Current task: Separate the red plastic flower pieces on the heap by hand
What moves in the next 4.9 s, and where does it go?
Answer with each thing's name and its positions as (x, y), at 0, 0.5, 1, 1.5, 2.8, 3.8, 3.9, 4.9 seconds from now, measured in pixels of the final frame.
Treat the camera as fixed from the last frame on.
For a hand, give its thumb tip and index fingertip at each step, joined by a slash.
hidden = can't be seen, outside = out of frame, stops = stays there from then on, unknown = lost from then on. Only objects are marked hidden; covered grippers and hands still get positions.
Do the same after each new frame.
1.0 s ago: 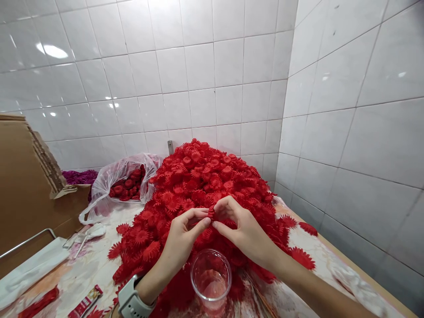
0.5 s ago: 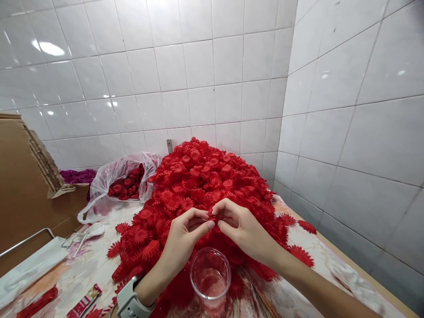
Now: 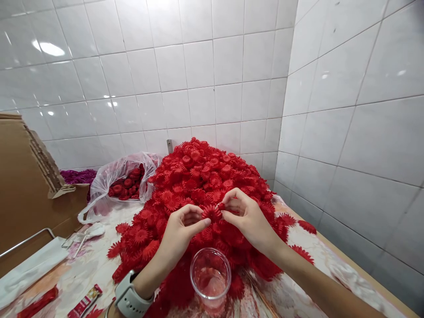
stack of red plastic flower pieces: (211, 214) (209, 214) (212, 217) (212, 214) (211, 216) (214, 222) (214, 222) (204, 199)
left hand: (212, 221)/(206, 218) (206, 222)/(207, 222) (210, 218)/(211, 217) (214, 224)/(215, 220) (212, 220)/(213, 225) (220, 223)/(218, 229) (220, 222)/(218, 227) (205, 197)/(205, 198)
right hand: (222, 215)/(225, 209) (231, 198)/(225, 193) (216, 221)/(215, 211) (218, 220)/(218, 210) (217, 219)/(218, 210) (222, 217)/(220, 217) (221, 216)/(221, 214) (212, 197)/(212, 189)

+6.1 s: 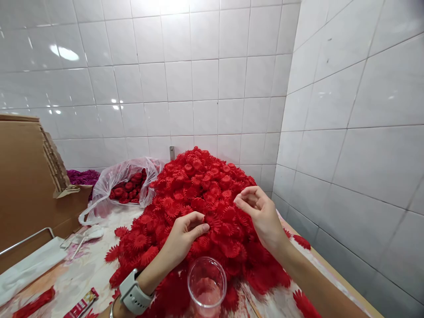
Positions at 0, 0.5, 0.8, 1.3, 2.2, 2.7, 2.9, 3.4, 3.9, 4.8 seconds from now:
stack of red plastic flower pieces: (207, 221) (207, 217) (210, 222) (215, 217) (214, 217) (212, 223) (210, 220) (213, 218) (213, 220) (201, 222)
left hand: (211, 226)/(206, 228) (205, 214)/(210, 221) (212, 222)/(210, 222) (209, 227)/(215, 219) (211, 227)/(211, 214) (214, 226)/(212, 224) (211, 224)/(208, 222) (210, 225)/(208, 225) (213, 228)/(214, 216) (200, 213)/(197, 233)
right hand: (231, 200)/(239, 199) (218, 222)/(211, 219) (216, 223)/(221, 217) (220, 213)/(224, 209) (216, 225)/(225, 219) (212, 227)/(223, 223) (214, 222)/(221, 221) (218, 218)/(223, 215) (216, 225)/(221, 221) (223, 210)/(223, 215)

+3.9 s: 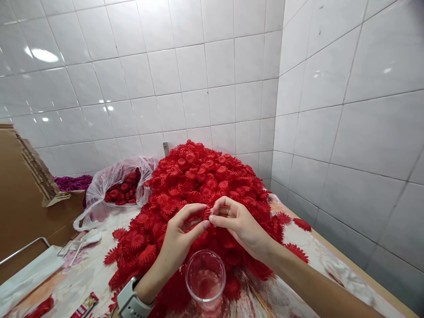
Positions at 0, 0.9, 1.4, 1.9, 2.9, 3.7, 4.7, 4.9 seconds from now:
stack of red plastic flower pieces: (207, 214) (195, 217) hidden hidden (197, 203) (202, 213) (197, 215) (197, 216)
left hand: (208, 222)/(208, 209) (194, 208)/(193, 228) unknown
right hand: (210, 218)/(216, 213) (217, 202)/(217, 207) (150, 187)/(130, 191) (223, 156)/(195, 157) (202, 208)/(200, 201) (208, 214)/(204, 221) (207, 213)/(205, 216) (203, 222)/(202, 225)

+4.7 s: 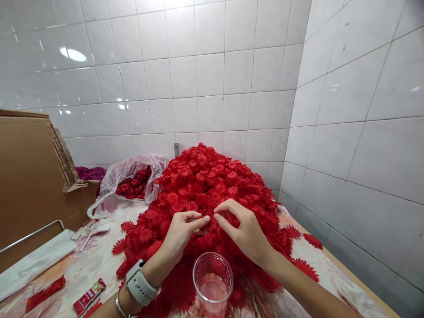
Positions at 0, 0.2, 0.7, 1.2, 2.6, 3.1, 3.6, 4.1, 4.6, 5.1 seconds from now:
stack of red plastic flower pieces: (207, 216) (207, 217) (214, 218) (213, 218) (221, 208) (219, 208) (218, 207) (218, 206) (219, 211) (215, 211)
left hand: (213, 219)/(208, 225) (212, 218)/(204, 227) (218, 221)/(216, 222) (214, 222)/(217, 225) (225, 208)/(221, 228) unknown
right hand: (217, 215)/(215, 217) (212, 224)/(212, 226) (218, 220)/(216, 225) (218, 220)/(216, 227) (232, 205)/(232, 214) unknown

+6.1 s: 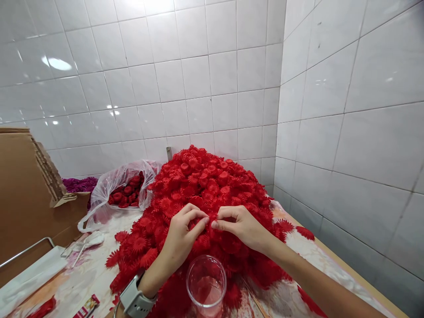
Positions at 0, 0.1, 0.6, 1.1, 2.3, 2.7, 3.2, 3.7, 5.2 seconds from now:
left hand: (206, 218)/(209, 222) (193, 208)/(196, 212) (208, 220)/(212, 214) (209, 220)/(208, 216) (207, 218)/(210, 223) (211, 220)/(206, 229) (210, 217)/(208, 217) (213, 221)/(212, 232) (212, 221)/(214, 220)
right hand: (208, 223)/(224, 234) (209, 222)/(227, 232) (212, 220)/(216, 230) (213, 218)/(217, 224) (215, 210)/(215, 214) (212, 222)/(216, 227) (214, 212)/(225, 226) (212, 216)/(224, 235) (213, 215)/(221, 241)

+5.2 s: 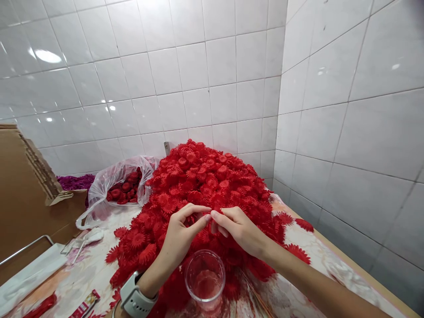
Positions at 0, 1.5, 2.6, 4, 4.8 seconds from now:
left hand: (210, 217)/(212, 215) (208, 214)/(212, 220) (214, 221)/(217, 220) (205, 210)/(207, 210) (207, 213)/(207, 222)
right hand: (211, 210)/(219, 236) (213, 217)/(220, 235) (211, 209)/(222, 231) (211, 214)/(211, 212) (211, 216)/(212, 213)

